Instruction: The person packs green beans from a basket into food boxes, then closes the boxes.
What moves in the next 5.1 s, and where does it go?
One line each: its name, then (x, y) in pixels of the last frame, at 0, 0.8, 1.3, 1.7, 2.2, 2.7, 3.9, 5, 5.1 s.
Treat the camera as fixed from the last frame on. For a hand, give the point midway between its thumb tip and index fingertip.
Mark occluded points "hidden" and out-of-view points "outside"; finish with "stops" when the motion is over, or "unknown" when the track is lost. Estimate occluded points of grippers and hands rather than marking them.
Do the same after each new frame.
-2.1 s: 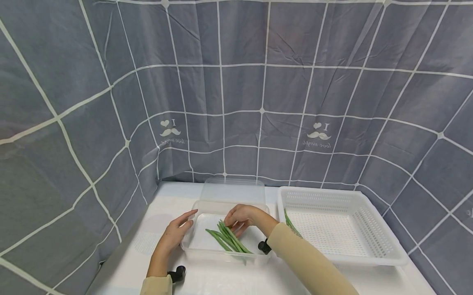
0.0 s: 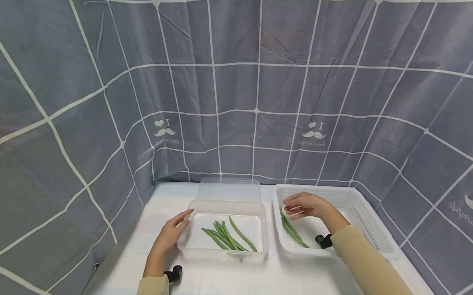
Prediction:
green bean: (287, 225) (287, 225) (287, 225) (285, 226) (286, 223) (287, 210) (257, 205) (233, 224) (233, 224)
right hand: (282, 205) (291, 218) (283, 222) (282, 222) (282, 219) (280, 205) (250, 198) (225, 218) (225, 220)

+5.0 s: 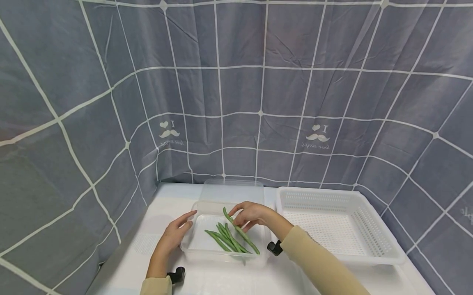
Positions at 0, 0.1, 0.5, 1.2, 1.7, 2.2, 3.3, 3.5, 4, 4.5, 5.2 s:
green bean: (236, 226) (235, 227) (231, 236) (231, 239) stops
right hand: (228, 221) (227, 223) (224, 232) (224, 238) (235, 217) (271, 206) (292, 222) (291, 226) (284, 231) (282, 230) (280, 217)

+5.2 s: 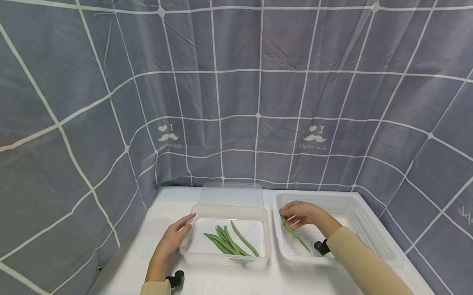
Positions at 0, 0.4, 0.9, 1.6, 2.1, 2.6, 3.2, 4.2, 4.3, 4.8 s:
green bean: (293, 234) (291, 225) (272, 223) (241, 234) (232, 238) (229, 244) stops
left hand: (190, 220) (190, 220) (190, 220) (190, 220) (189, 220) (189, 221) (188, 211) (182, 184) (184, 185) (191, 188)
right hand: (279, 217) (274, 204) (257, 202) (225, 213) (217, 222) (216, 228) (232, 198) (261, 183) (262, 185) (262, 190)

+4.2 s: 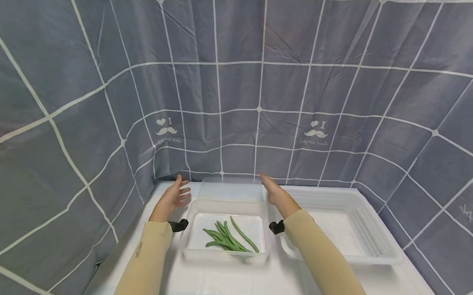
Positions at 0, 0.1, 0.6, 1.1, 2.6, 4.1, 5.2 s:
translucent plastic box lid: (231, 190) (231, 190) (232, 191) (231, 187) (230, 179) (231, 185) (233, 194)
left hand: (181, 179) (183, 180) (190, 183) (194, 185) (184, 178) (184, 191) (197, 196)
right hand: (261, 179) (262, 180) (262, 185) (263, 184) (270, 179) (274, 186) (264, 193)

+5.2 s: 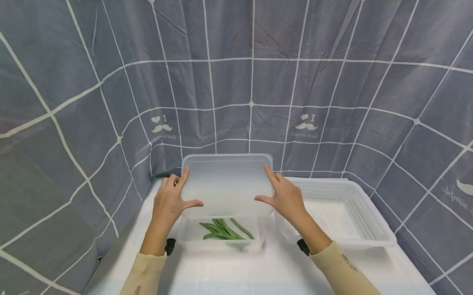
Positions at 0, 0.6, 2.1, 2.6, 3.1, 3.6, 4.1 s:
translucent plastic box lid: (227, 185) (223, 206) (221, 213) (221, 213) (221, 213) (221, 214) hidden
left hand: (193, 189) (190, 206) (191, 211) (192, 196) (201, 192) (201, 194) unknown
right hand: (257, 184) (251, 205) (249, 211) (243, 198) (236, 194) unknown

